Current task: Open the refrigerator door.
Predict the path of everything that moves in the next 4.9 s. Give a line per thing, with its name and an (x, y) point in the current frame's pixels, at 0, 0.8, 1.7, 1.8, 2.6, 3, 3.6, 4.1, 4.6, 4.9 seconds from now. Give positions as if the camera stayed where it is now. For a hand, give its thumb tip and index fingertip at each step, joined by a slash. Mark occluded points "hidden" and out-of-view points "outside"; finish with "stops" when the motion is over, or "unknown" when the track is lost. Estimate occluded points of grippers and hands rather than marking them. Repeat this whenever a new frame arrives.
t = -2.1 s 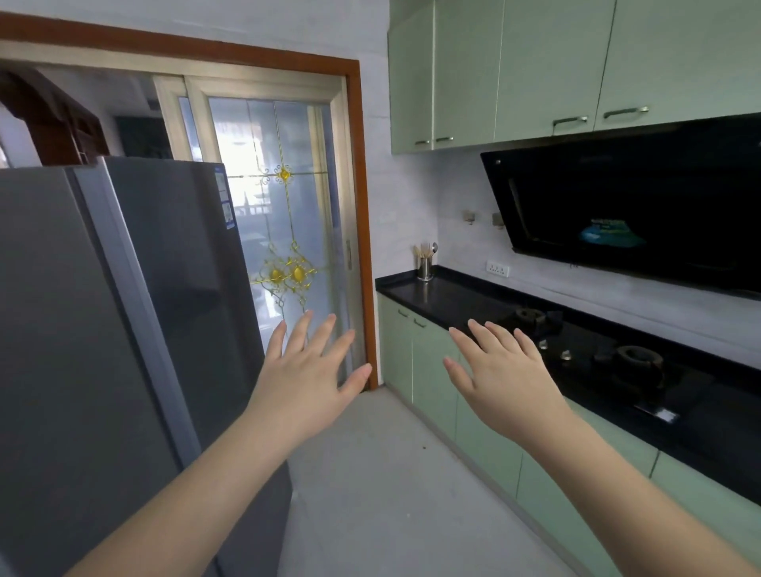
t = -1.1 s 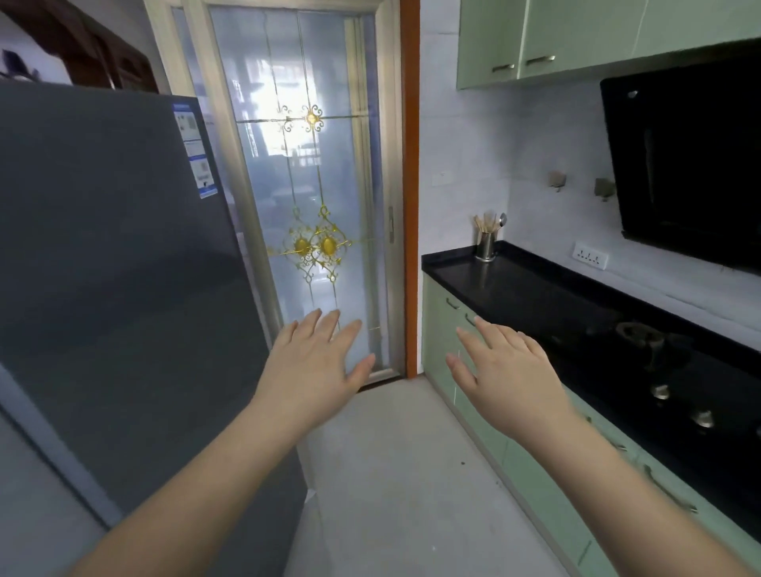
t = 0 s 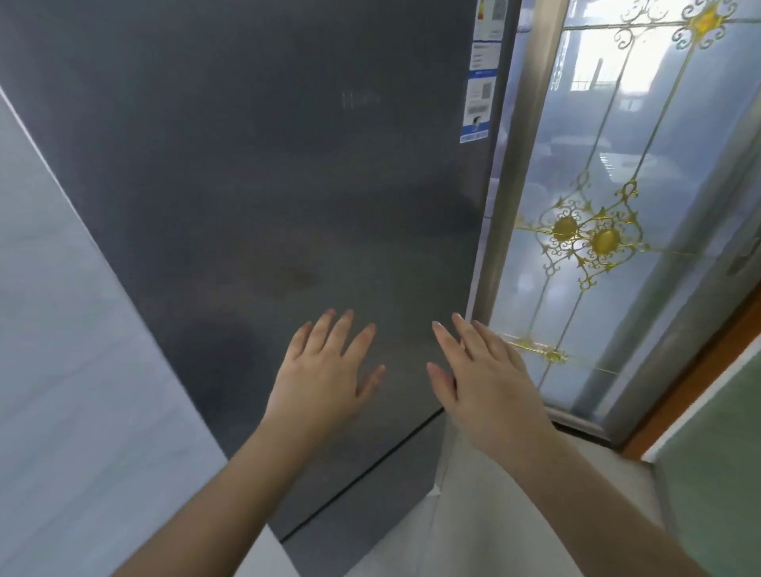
gray upper refrigerator door: (291, 190) (291, 190) (291, 190) (291, 190) (349, 233) (370, 250) (529, 331) outside outside (736, 289)
left hand: (376, 369)/(358, 338) (260, 429)/(216, 407) (209, 379)/(141, 357) (225, 372)/(158, 359) (210, 387)/(181, 406) (271, 444)/(232, 467) (457, 572)/(419, 547) (602, 562)/(579, 523) (744, 506)/(751, 469) (664, 439)/(688, 396)
right hand: (431, 361)/(436, 318) (322, 392)/(300, 358) (169, 338)/(93, 287) (172, 337)/(108, 291) (167, 337)/(137, 307) (236, 385)/(204, 359) (573, 500)/(518, 483) outside outside outside

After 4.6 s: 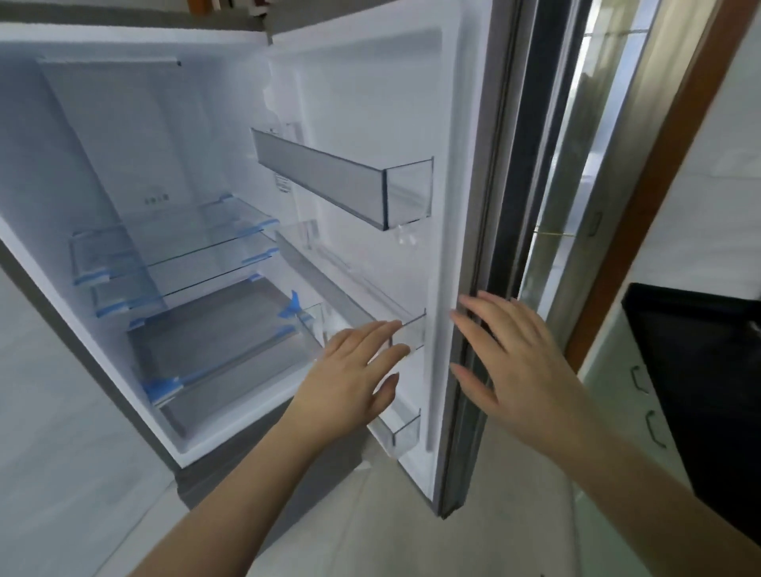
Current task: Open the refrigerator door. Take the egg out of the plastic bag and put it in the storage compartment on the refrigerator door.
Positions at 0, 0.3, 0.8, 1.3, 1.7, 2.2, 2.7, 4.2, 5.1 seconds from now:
gray upper refrigerator door: (392, 244) (391, 230) (396, 206) (403, 209) (403, 209) (403, 209) (403, 209) hidden hidden
left hand: (391, 372)/(399, 348) (380, 344)/(393, 311) (383, 292)/(391, 256) (400, 294)/(403, 243) (406, 303)/(410, 252) (327, 335)/(326, 287) (247, 353)/(256, 303) unknown
right hand: (453, 363)/(454, 315) (415, 315)/(432, 284) (435, 307)/(453, 267) (450, 296)/(471, 253) (465, 309)/(477, 270) (390, 333)/(402, 296) (309, 357)/(329, 316) unknown

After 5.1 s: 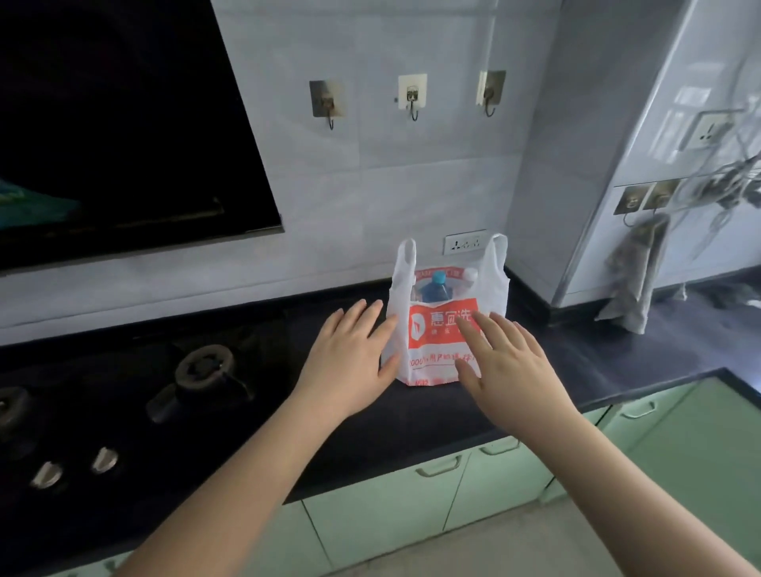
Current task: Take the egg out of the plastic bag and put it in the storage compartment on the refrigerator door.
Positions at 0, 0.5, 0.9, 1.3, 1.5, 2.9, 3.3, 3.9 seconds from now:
white and red plastic bag: (442, 327) (442, 327) (442, 327) (442, 327) (449, 328) (441, 347) (440, 355) (441, 377)
left hand: (400, 347)/(396, 304) (455, 307)/(440, 274) (464, 295)/(449, 266) (454, 285)/(443, 262) (447, 275)/(437, 256) (402, 303)/(400, 288) (393, 309)/(391, 299) (395, 344)/(387, 330)
right hand: (458, 355)/(461, 320) (479, 305)/(484, 271) (478, 289)/(479, 259) (472, 272)/(466, 246) (455, 267)/(451, 237) (471, 299)/(476, 281) (471, 311)/(475, 292) (469, 336)/(472, 320)

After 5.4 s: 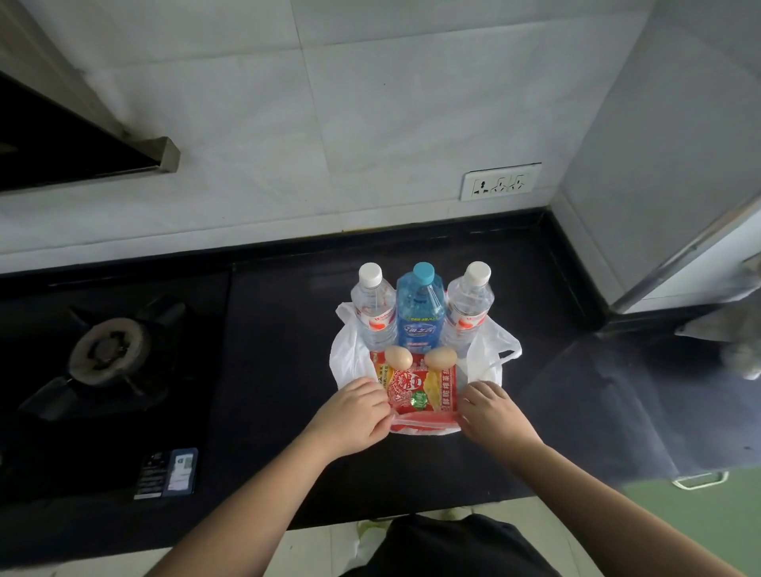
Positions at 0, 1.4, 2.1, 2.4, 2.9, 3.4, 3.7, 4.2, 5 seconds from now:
white and red plastic bag: (422, 419) (397, 407) stops
light brown egg: (398, 358) hidden hidden (399, 361) (325, 348) (279, 367) (287, 370) (294, 457) outside
light brown egg: (440, 358) hidden (437, 369) (436, 359) (427, 352) (391, 359) (421, 352) (416, 392) outside
left hand: (395, 414)/(387, 418) (401, 378)/(411, 351) (393, 384)/(407, 345) (406, 369)/(404, 344) (311, 335)/(327, 331) (266, 336)/(296, 335) (273, 335)/(306, 337) (280, 427)/(302, 418) outside
right hand: (458, 429)/(461, 415) (434, 381)/(420, 351) (435, 381)/(431, 352) (426, 362)/(429, 334) (421, 338)/(422, 334) (391, 313)/(367, 329) (424, 300)/(393, 320) (403, 355)/(382, 368) outside

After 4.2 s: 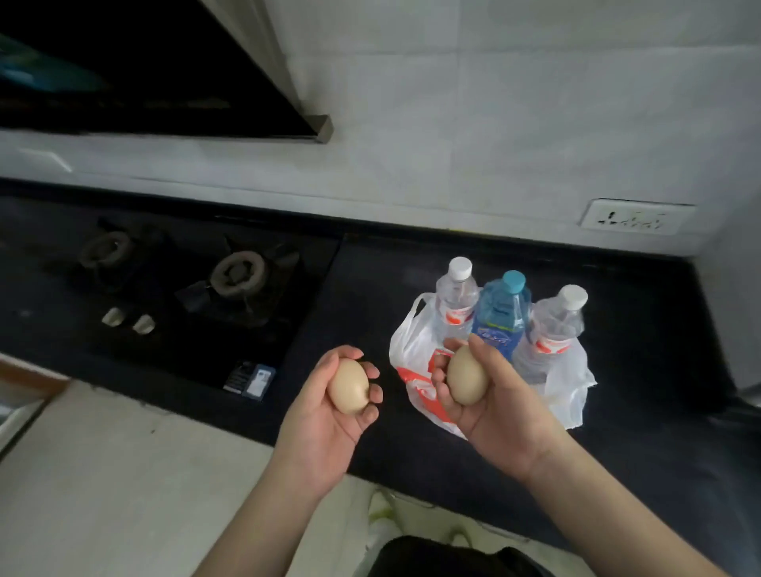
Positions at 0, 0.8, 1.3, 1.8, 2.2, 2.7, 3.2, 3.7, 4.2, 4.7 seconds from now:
light brown egg: (348, 385) outside hidden hidden hidden hidden hidden outside outside outside
light brown egg: (467, 375) outside outside outside outside outside outside outside outside outside
left hand: (345, 357)/(364, 358) outside unknown
right hand: (465, 336)/(443, 343) outside outside unknown

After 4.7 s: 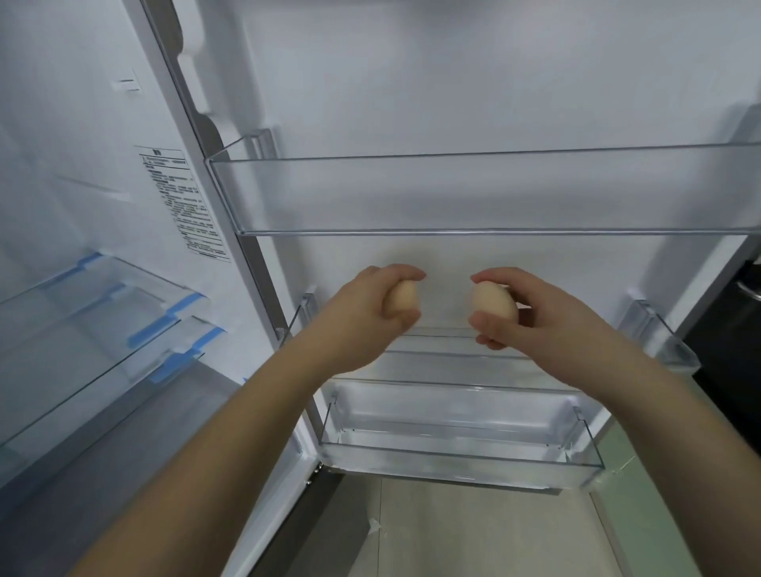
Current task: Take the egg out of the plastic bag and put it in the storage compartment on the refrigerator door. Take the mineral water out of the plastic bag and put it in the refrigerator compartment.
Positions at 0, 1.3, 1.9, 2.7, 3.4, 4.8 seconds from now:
light brown egg: (402, 300) (409, 334) (407, 335) (407, 335) (407, 335) hidden
light brown egg: (493, 306) (462, 334) (464, 337) (464, 337) (464, 337) hidden
left hand: (417, 304)/(426, 267) (428, 342)/(422, 317) (417, 323)/(411, 306) (409, 386)/(407, 326) outside/(329, 502) unknown
right hand: (468, 315)/(469, 279) (444, 358)/(447, 317) (467, 333)/(472, 314) (505, 385)/(493, 330) outside/(469, 543) unknown

